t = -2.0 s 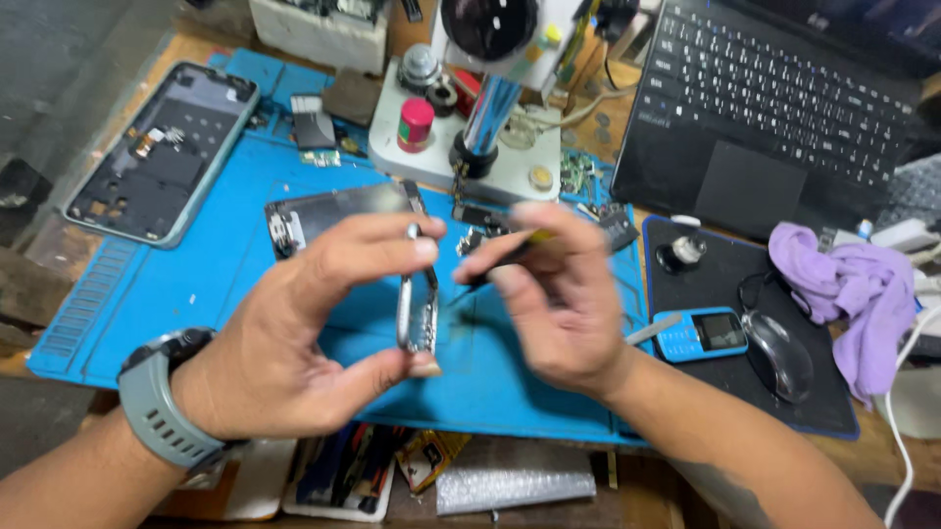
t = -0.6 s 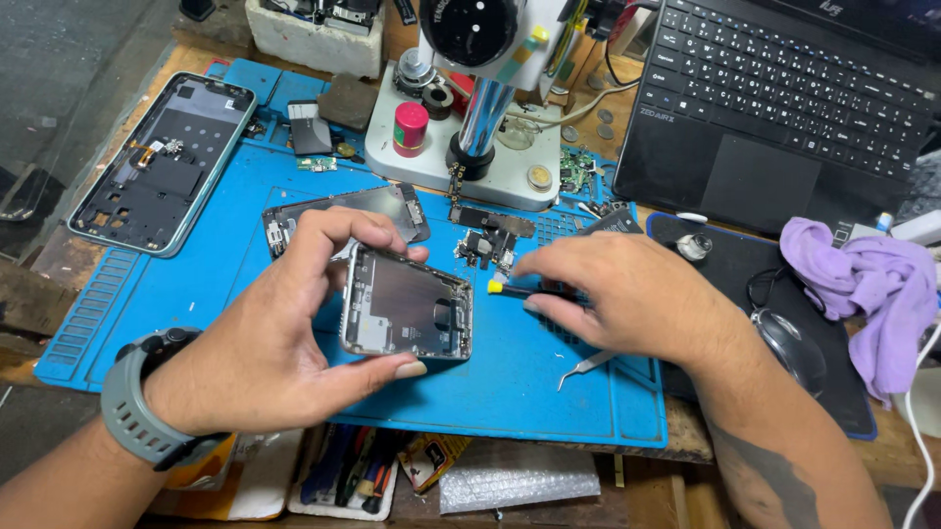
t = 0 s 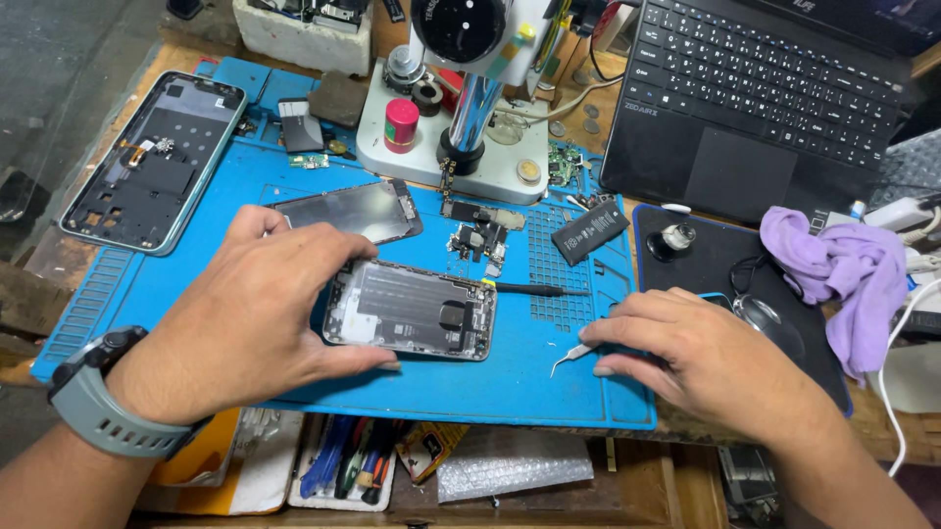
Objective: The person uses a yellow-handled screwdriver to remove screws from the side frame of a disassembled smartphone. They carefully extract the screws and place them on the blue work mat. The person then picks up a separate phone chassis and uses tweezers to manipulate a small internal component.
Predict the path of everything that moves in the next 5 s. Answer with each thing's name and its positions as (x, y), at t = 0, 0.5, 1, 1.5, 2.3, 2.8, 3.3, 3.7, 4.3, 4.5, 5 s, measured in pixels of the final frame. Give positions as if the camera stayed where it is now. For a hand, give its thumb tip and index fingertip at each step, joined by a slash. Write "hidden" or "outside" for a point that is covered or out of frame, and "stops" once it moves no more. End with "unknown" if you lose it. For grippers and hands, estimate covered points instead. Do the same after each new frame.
silver phone chassis: (410, 312) (442, 351) (445, 350) (445, 353) (452, 346) (448, 351) stops
curved metal tweezers: (585, 350) (594, 321) (498, 265) (525, 311) (532, 292) (511, 305) (500, 304) (510, 296) (499, 303) (498, 303) (502, 296)
left hand: (389, 366)/(370, 253) (419, 405)/(395, 308) (421, 408)/(418, 283) (427, 406)/(424, 316) (433, 396)/(424, 326) (433, 408)/(427, 320) (435, 407)/(423, 324) (435, 407)/(425, 321) (433, 410)/(429, 320) (431, 409)/(434, 321) (433, 412)/(439, 323)
right hand: (605, 373)/(594, 340) (602, 325)/(604, 306) (530, 276)/(502, 250) (547, 320)/(542, 298) (544, 299)/(551, 286) (527, 316)/(529, 300) (521, 321)/(518, 300) (527, 312)/(529, 293) (519, 319)/(519, 301) (521, 319)/(517, 299) (524, 311)/(522, 291)

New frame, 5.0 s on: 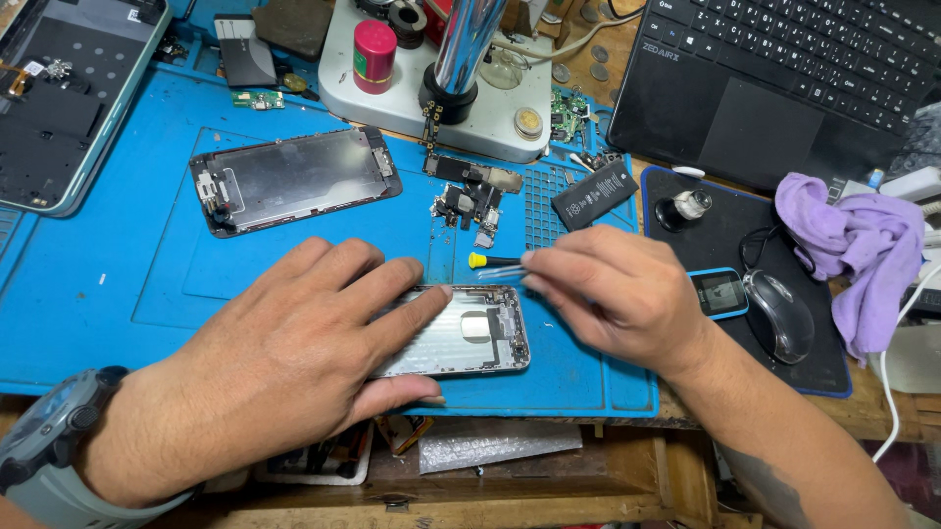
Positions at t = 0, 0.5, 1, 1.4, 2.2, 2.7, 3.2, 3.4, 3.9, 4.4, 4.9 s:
silver phone chassis: (445, 332) (444, 330) (470, 323) (475, 317) (463, 312) (466, 317) (464, 320) (469, 324) (477, 307) (459, 323) (464, 334)
black screwdriver with yellow cap: (509, 260) (509, 260) (509, 260) (509, 260) (509, 260) (509, 260) (509, 260) (509, 260) (531, 237) (535, 247) (591, 271)
curved metal tweezers: (519, 270) (551, 248) (584, 203) stops
left hand: (430, 401)/(436, 297) (438, 392)/(444, 281) (443, 388)/(456, 276) (449, 400)/(454, 276) (438, 392)/(438, 275) (444, 400)/(446, 276) (436, 390)/(440, 270) (441, 380)/(445, 267) (390, 338)/(407, 303) (376, 354)/(407, 297) (382, 368)/(417, 306)
right hand: (530, 281)/(532, 260) (561, 266)/(562, 238) (587, 426)/(603, 398) (586, 485)/(601, 463) outside outside outside outside/(690, 527) (564, 272)/(566, 232) (524, 267)/(527, 239) (586, 285)/(616, 239)

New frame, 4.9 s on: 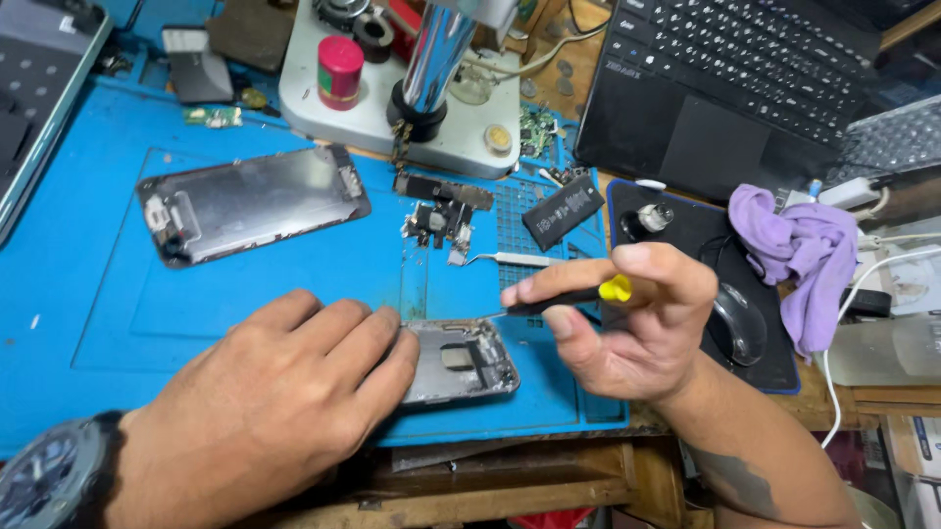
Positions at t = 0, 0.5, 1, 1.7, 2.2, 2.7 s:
black screwdriver with yellow cap: (559, 300) (560, 357) (562, 370) (554, 377) (551, 378) (547, 388)
left hand: (361, 403)/(394, 339) (424, 434)/(389, 347) (422, 431)/(389, 338) (425, 431)/(389, 339) (425, 433)/(386, 343) (428, 434)/(377, 358)
right hand: (556, 316)/(583, 277) (544, 360)/(582, 365) (530, 368)/(567, 380) (521, 383)/(557, 390) (522, 387)/(556, 394) (518, 391)/(543, 411)

